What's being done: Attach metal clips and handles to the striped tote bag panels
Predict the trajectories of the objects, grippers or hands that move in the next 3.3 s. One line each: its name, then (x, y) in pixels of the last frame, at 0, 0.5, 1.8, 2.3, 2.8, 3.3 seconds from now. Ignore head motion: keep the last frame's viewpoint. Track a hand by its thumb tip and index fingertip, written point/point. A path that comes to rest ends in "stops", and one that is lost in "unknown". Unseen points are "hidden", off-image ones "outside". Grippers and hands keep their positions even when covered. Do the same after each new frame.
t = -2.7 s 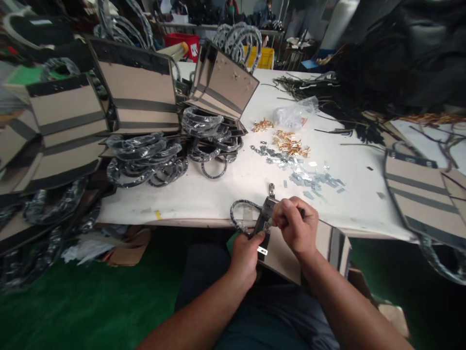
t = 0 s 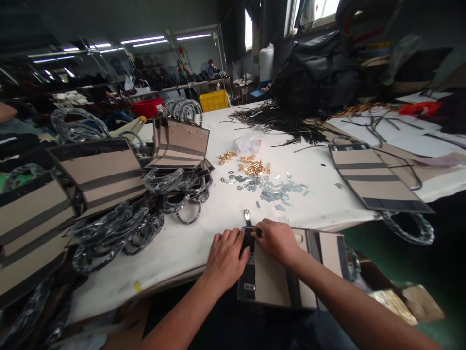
striped tote bag panel with handles: (293, 272) (291, 269) (285, 275) (287, 275) (285, 276) (287, 285)
wooden-handled hand tool: (296, 237) hidden hidden hidden hidden (281, 250)
small metal backing plate: hidden hidden hidden (260, 201) (256, 205) (241, 235)
left hand: (247, 248)/(247, 232) (244, 248)/(249, 234) (241, 253)/(247, 236) (243, 254)/(245, 237) stops
right hand: (257, 234)/(259, 235) (258, 242)/(256, 243) (260, 219)/(259, 220) (259, 207)/(258, 206) (259, 210)/(257, 208) (248, 239)/(247, 240)

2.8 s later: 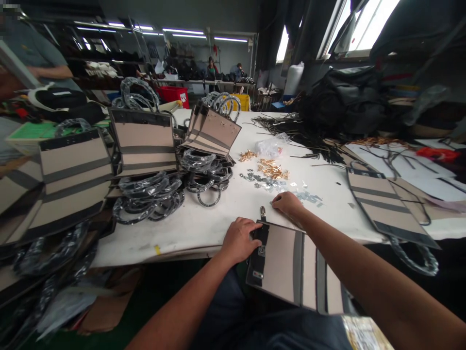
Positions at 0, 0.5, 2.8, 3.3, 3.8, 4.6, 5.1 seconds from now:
striped tote bag panel with handles: (297, 267) (298, 275) (277, 264) (297, 266) (294, 260) (294, 264) (300, 265)
wooden-handled hand tool: hidden (298, 243) hidden hidden hidden (301, 232) (289, 219)
small metal backing plate: (274, 202) (261, 223) (265, 232) (264, 228) (267, 226) (269, 231) (267, 226)
left hand: (259, 243)/(263, 227) (260, 243)/(262, 226) (271, 232)/(263, 235) (263, 228)/(262, 230) (263, 231)/(262, 230) (263, 230)/(262, 229) (264, 227)/(263, 227)
right hand: (275, 208)/(273, 205) (267, 228)/(265, 229) (269, 234)/(268, 236) (271, 231)/(268, 235) (272, 228)/(268, 227) (308, 209)/(305, 223) (311, 199)/(304, 211)

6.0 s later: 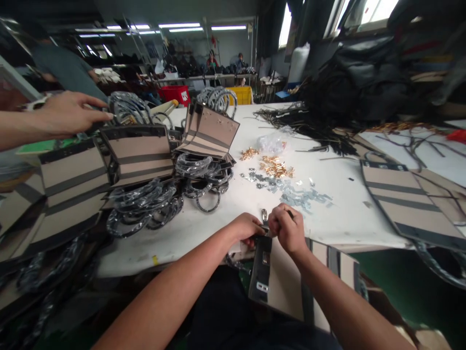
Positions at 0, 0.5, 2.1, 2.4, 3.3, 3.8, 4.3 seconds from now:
striped tote bag panel with handles: (306, 285) hidden (285, 252) (284, 264) outside outside outside
wooden-handled hand tool: (285, 216) (269, 213) hidden hidden hidden hidden hidden
right hand: (278, 207)/(282, 224) (256, 210)/(263, 224) unknown

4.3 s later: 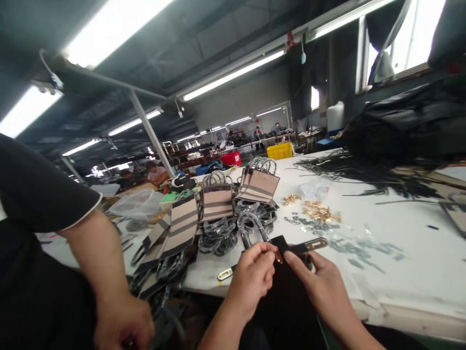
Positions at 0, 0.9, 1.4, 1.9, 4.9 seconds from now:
striped tote bag panel with handles: (288, 287) (282, 250) (330, 267) (389, 288) hidden
striped tote bag panel with handles: (260, 187) (260, 187) (260, 187) (260, 187) (292, 192)
left hand: (276, 252)/(276, 254) (162, 313)/(173, 278) unknown

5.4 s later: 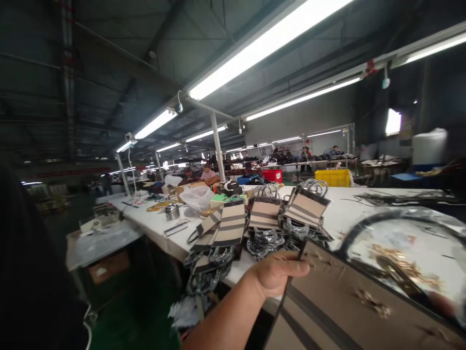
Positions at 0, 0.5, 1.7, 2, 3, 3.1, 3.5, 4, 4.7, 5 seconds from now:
striped tote bag panel with handles: (342, 311) (340, 325) (341, 336) (334, 327) (331, 323) (329, 323) (330, 328) (332, 331) stops
small metal backing plate: hidden hidden hidden hidden hidden hidden outside (447, 327) (391, 322) (389, 315)
left hand: (306, 268)/(320, 271) (353, 275)/(349, 253) (391, 318)/(390, 308) (385, 334)/(393, 320) (380, 332)/(394, 323) (380, 332)/(392, 321) (385, 338)/(390, 321) (386, 338)/(392, 321) (386, 335)/(390, 316) (384, 323)/(392, 319)

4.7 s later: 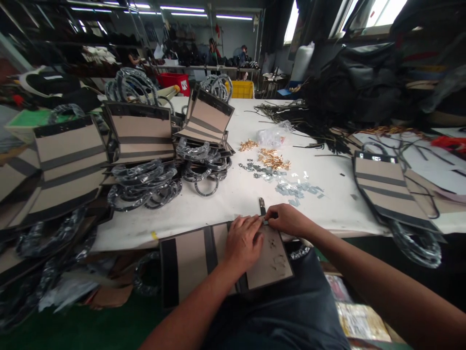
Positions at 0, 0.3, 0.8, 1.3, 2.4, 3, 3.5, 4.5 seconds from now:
striped tote bag panel with handles: (222, 261) (223, 261) (226, 254) (227, 246) (225, 252) stops
small metal washer plate: hidden hidden hidden (294, 173) (270, 234) stops
left hand: (261, 235)/(265, 219) (261, 226)/(266, 221) (259, 223)/(264, 223) (259, 216)/(261, 215) stops
right hand: (272, 221)/(266, 222) (271, 221)/(270, 223) (275, 207)/(273, 208) (294, 174)/(297, 176) (274, 231)/(271, 235) (273, 231)/(270, 231) (275, 239)/(268, 234) (274, 239)/(270, 234)

